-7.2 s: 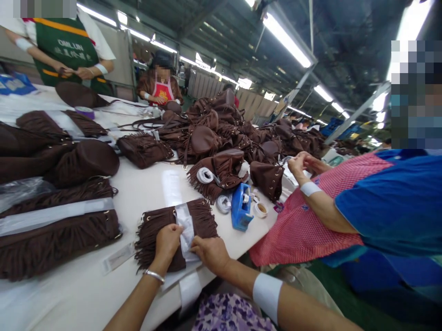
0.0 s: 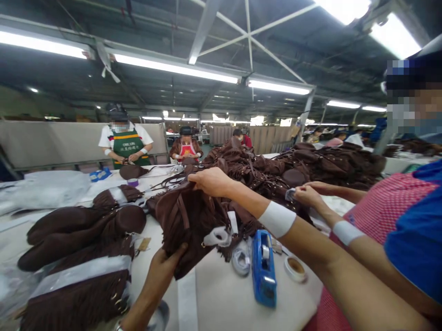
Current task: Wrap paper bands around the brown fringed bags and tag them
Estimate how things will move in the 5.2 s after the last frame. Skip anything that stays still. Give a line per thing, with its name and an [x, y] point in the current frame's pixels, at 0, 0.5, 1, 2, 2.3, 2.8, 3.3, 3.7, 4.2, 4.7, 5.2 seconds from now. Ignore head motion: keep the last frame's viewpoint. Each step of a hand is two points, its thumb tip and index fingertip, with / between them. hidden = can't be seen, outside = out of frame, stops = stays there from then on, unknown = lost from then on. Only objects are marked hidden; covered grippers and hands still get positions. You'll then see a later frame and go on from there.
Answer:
brown fringed bag: [188, 223] [192, 262] [190, 261] [193, 259] [194, 259] [196, 260] [195, 260] [195, 264] [192, 269] stops
small coiled wrapped strap: [220, 237] [226, 319] [231, 314] stops
left hand: [187, 241]/[184, 234] [184, 267]/[188, 272] [183, 266]/[187, 270] [198, 263]/[200, 266] [200, 262]/[201, 263] [200, 258]/[202, 259] [200, 256]/[203, 260] [198, 269]/[202, 269] [198, 275]/[203, 270] [197, 275]/[201, 275] [196, 278]/[198, 268]
right hand: [197, 187]/[194, 184] [204, 230]/[203, 224] [194, 261]/[197, 255] [202, 253]/[201, 252] [206, 245]/[204, 249] [207, 244]/[206, 250] [208, 244]/[207, 251] [205, 248]/[207, 253] [207, 247]/[209, 254] [200, 256]/[203, 257] [199, 261]/[204, 265]

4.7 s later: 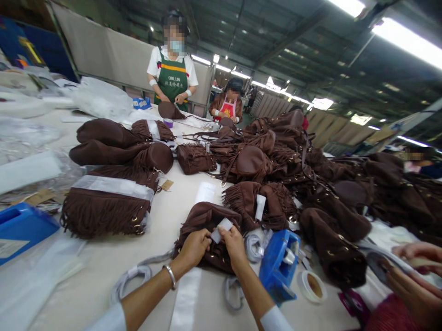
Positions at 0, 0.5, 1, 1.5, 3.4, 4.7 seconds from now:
brown fringed bag: [209, 236] [210, 235] [211, 241] [209, 239] [200, 282] [204, 243]
large coiled wrapped strap: [131, 284] [131, 284] [131, 284] [138, 283] [157, 228] [157, 228]
left hand: [210, 240]/[213, 242] [208, 242]/[213, 234] [195, 243]/[198, 229] [133, 276]/[144, 265] [173, 254]/[181, 255] [186, 236]/[184, 240]
right hand: [220, 226]/[220, 227] [217, 230]/[219, 234] [224, 233]/[226, 232] [218, 217]/[217, 209] [244, 310]/[243, 316] [225, 244]/[223, 242]

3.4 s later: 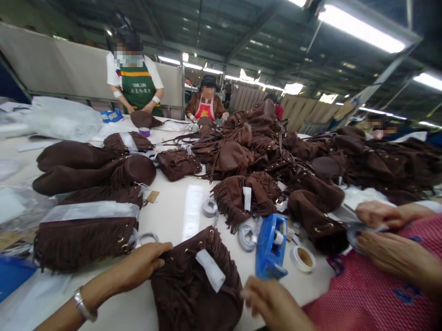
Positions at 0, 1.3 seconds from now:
brown fringed bag: [195, 285] [196, 246]
left hand: [164, 265]/[173, 264] [177, 244]/[176, 248]
right hand: [239, 298]/[240, 305] [216, 242]/[216, 241]

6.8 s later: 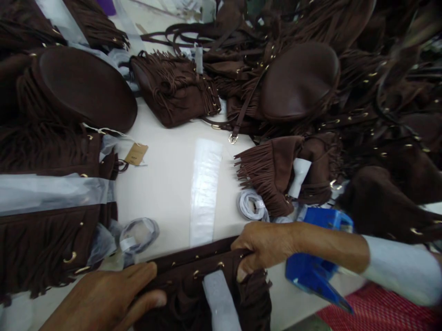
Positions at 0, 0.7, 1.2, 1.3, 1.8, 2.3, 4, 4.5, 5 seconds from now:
brown fringed bag: [204, 290] [218, 283] [225, 279] [225, 278] [224, 272] [223, 270] [224, 277] [226, 286] [227, 287]
left hand: [158, 289]/[153, 284] [215, 255]/[218, 266] [216, 271]/[230, 271] [216, 278]/[237, 271] [221, 279]/[228, 271] [222, 267]/[226, 271] [236, 260]/[244, 263] [252, 257]/[249, 257] [247, 251]/[250, 253]
right hand: [245, 283]/[238, 271] [244, 260]/[233, 259] [246, 265]/[241, 268] [246, 265]/[242, 269] [247, 256]/[245, 260] [255, 262]/[259, 262] [278, 282]/[259, 279] [267, 268]/[258, 268] [273, 268]/[258, 272]

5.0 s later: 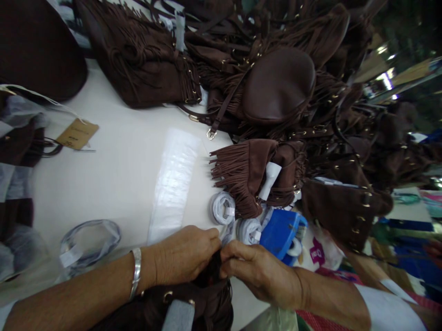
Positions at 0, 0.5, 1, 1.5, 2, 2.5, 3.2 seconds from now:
brown fringed bag: [185, 302] [186, 290] [172, 307] [161, 320] [166, 313] outside outside
left hand: [213, 257]/[216, 259] [183, 248]/[194, 244] [181, 256]/[188, 252] [124, 297]/[100, 318] [135, 274]/[127, 281] outside/[123, 316] outside
right hand: [237, 274]/[221, 281] [234, 265]/[224, 269] [233, 282]/[227, 272] [213, 283]/[209, 268] [203, 292]/[198, 253] [183, 317]/[171, 301] [196, 309]/[161, 287]

